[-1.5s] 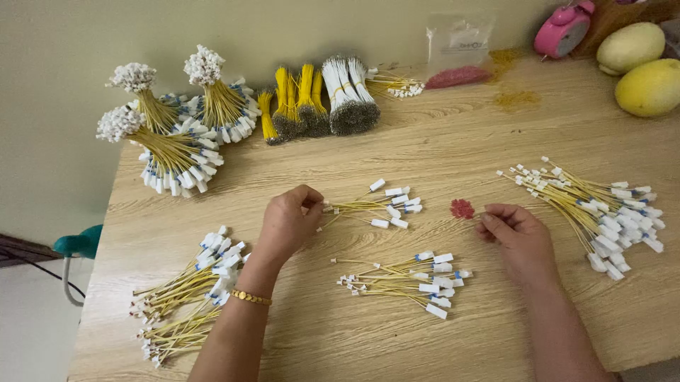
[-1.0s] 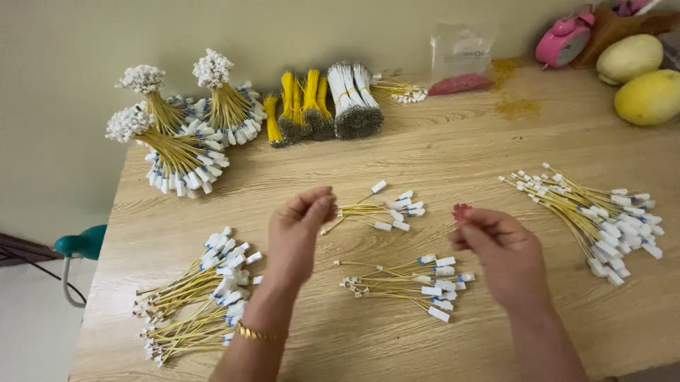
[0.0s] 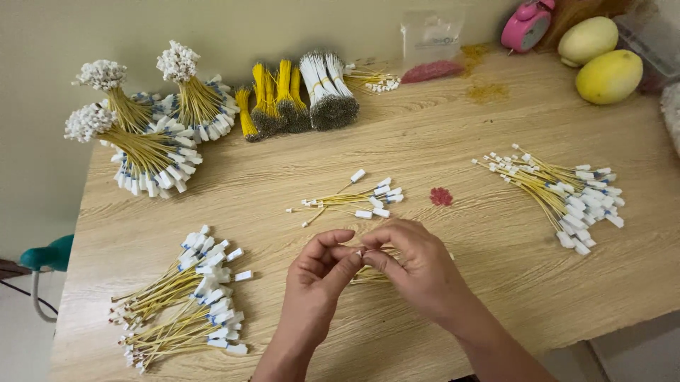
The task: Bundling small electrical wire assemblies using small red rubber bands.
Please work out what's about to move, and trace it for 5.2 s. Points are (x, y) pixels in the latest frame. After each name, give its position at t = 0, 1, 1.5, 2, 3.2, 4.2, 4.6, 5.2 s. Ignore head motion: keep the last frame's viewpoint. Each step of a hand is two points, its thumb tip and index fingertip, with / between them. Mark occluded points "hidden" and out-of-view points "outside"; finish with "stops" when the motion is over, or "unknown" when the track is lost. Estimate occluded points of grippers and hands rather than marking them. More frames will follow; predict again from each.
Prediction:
yellow wire with white connectors: hidden hidden hidden hidden (344, 207) (379, 259) (384, 261) (386, 266)
left hand: (354, 257)/(352, 236) (352, 265)/(351, 244) (318, 252)/(311, 242) (315, 234)/(310, 219) (310, 208)/(307, 201) (350, 261)/(350, 248) (352, 263)/(349, 241) (351, 265)/(345, 238)
right hand: (365, 257)/(362, 241) (365, 262)/(360, 256) (463, 212)/(462, 204) (466, 205)/(468, 199) (463, 214)/(459, 210) (366, 262)/(360, 253) (365, 265)/(359, 256) (364, 268)/(359, 261)

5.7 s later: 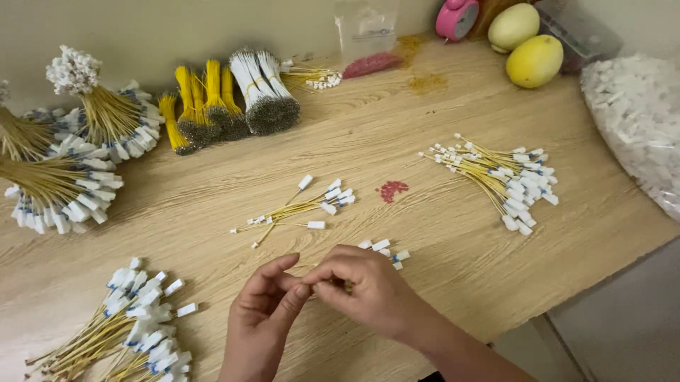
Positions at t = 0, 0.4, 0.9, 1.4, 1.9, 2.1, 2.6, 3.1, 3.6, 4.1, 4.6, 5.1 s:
yellow wire with white connectors: hidden hidden hidden (290, 216) (279, 220) (277, 214) (286, 214) (297, 265) (319, 274) (324, 277) (307, 270) hidden
left hand: (304, 292)/(297, 262) (274, 272)/(265, 255) (252, 230)/(249, 227) (252, 227)/(247, 229) (242, 227)/(241, 227) (237, 217)/(236, 217) (246, 230)/(248, 218) (283, 268)/(285, 251) (287, 276)/(286, 255) (286, 275)/(283, 252) (289, 283)/(287, 262) (250, 249)/(242, 235)
right hand: (315, 291)/(310, 285) (379, 195)/(385, 192) (372, 197)/(379, 195) (372, 194)/(379, 191) (361, 199)/(366, 196) (362, 214)/(358, 213) (323, 258)/(317, 250) (296, 275)/(289, 267) (301, 280)/(300, 273) (306, 284)/(299, 278) (313, 278)/(306, 274) (374, 199)/(380, 192)

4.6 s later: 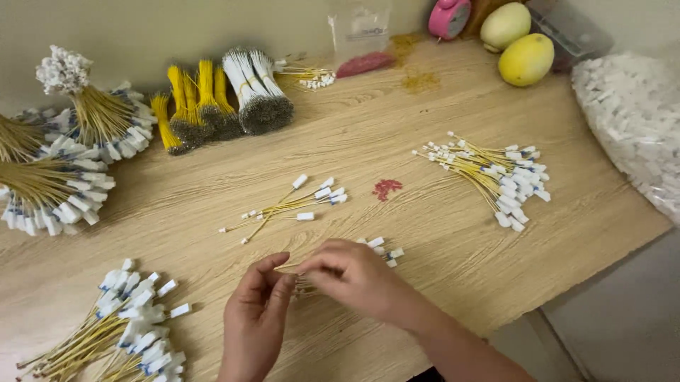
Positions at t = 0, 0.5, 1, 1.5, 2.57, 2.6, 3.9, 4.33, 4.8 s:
yellow wire with white connectors: hidden hidden (287, 211) (291, 208) (316, 274) (316, 274) (323, 284) hidden hidden
left hand: (288, 280)/(285, 258) (248, 246)/(240, 231) (251, 222)/(247, 213) (257, 215)/(253, 212) (288, 281)/(281, 258) (289, 282)/(281, 259) (292, 296)/(292, 272) (250, 240)/(245, 222) (251, 220)/(247, 215)
right hand: (312, 275)/(305, 270) (372, 196)/(377, 189) (376, 194)/(383, 192) (380, 190)/(381, 189) (300, 278)/(294, 270) (300, 279)/(293, 272) (326, 267)/(323, 264) (386, 208)/(396, 206) (394, 210)/(396, 209)

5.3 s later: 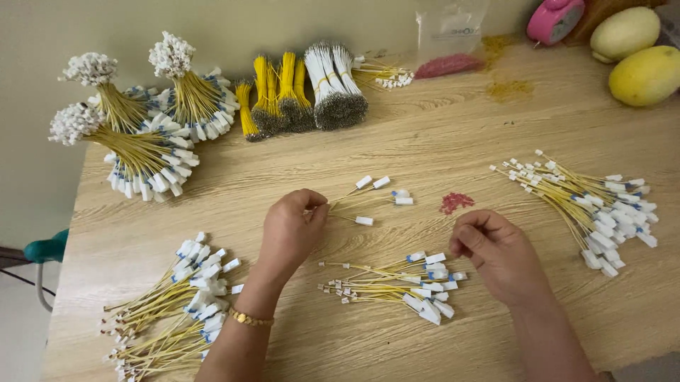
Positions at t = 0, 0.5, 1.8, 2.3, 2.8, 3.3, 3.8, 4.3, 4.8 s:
yellow wire with white connectors: (363, 204) (389, 231) (387, 277) (390, 280) (389, 265) hidden hidden hidden hidden
yellow wire with white connectors: (363, 199) (393, 221) (393, 221) (393, 221) (393, 221) (394, 221) (386, 214) (375, 243) (378, 259)
left hand: (325, 207)/(322, 206) (337, 244)/(337, 235) (354, 278)/(349, 255) (356, 282)/(353, 261) (339, 275)/(331, 264) (375, 254)/(363, 245) (359, 229)/(353, 229) (340, 245)/(340, 238) (341, 262)/(336, 245)
right hand: (466, 231)/(461, 226) (397, 260)/(389, 254) (366, 283)/(367, 277) (373, 286)/(365, 283) (456, 219)/(456, 214) (441, 204)/(444, 205) (448, 201)/(454, 199) (396, 242)/(390, 240) (364, 275)/(359, 265)

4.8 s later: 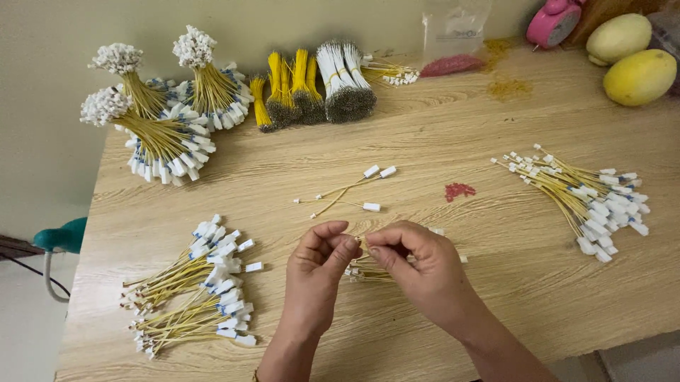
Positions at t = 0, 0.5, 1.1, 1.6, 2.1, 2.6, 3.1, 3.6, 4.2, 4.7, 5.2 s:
yellow wire with white connectors: (387, 242) (389, 253) (390, 256) (390, 259) (410, 252) (410, 252) (410, 252) (410, 252) hidden hidden hidden
yellow wire with white connectors: (355, 185) (355, 185) (355, 185) (355, 185) (355, 185) (355, 186) (356, 186) (360, 179) (361, 218) (373, 227) (376, 227)
left hand: (351, 243)/(347, 229) (359, 253)/(352, 230) (358, 257)/(353, 233) (357, 262)/(354, 238) (326, 228)/(321, 218) (324, 193)/(317, 194) (316, 191)/(310, 193) (330, 182)/(325, 178) (325, 227)/(324, 219) (337, 238)/(337, 231) (341, 241)/(344, 231)
right hand: (375, 253)/(370, 244) (371, 254)/(369, 245) (369, 258)/(368, 252) (373, 259)/(371, 255) (451, 207)/(456, 201) (454, 197)/(462, 200) (454, 202)/(449, 194) (431, 201)/(433, 199) (433, 196)/(437, 195) (434, 190)/(443, 192) (418, 209)/(414, 202)

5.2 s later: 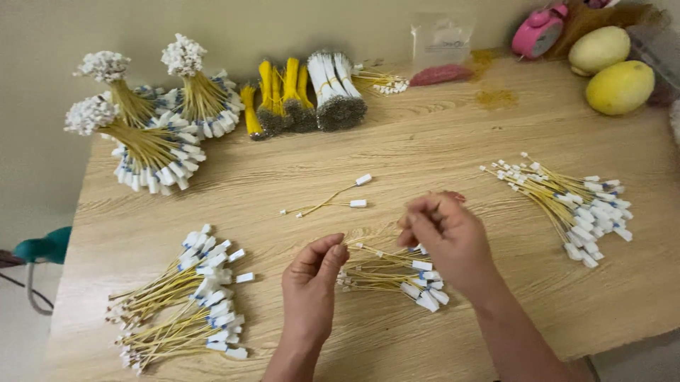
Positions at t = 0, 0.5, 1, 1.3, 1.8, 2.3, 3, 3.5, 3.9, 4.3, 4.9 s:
yellow wire with white connectors: (374, 236) (371, 252) (375, 260) (385, 259) (388, 264) (390, 255) hidden hidden hidden hidden hidden
yellow wire with white connectors: (329, 198) (329, 198) (329, 198) (329, 198) (329, 198) (329, 198) (330, 202) (324, 210) (359, 229) (364, 246) (369, 253)
left hand: (339, 251)/(343, 240) (341, 255)/(339, 243) (350, 261)/(343, 243) (354, 265)/(348, 245) (353, 266)/(347, 240) (354, 262)/(351, 240) (303, 217)/(299, 217) (304, 227)/(304, 221) (322, 246)/(325, 237) (336, 252)/(338, 243) (343, 259)/(338, 244)
right hand: (416, 218)/(412, 210) (370, 259)/(363, 253) (364, 260)/(358, 254) (363, 264)/(364, 258) (367, 268)/(360, 262) (369, 259)/(365, 254) (429, 210)/(437, 214) (413, 193)/(415, 189) (407, 191)/(413, 192) (374, 250)/(370, 245) (359, 254)/(355, 249)

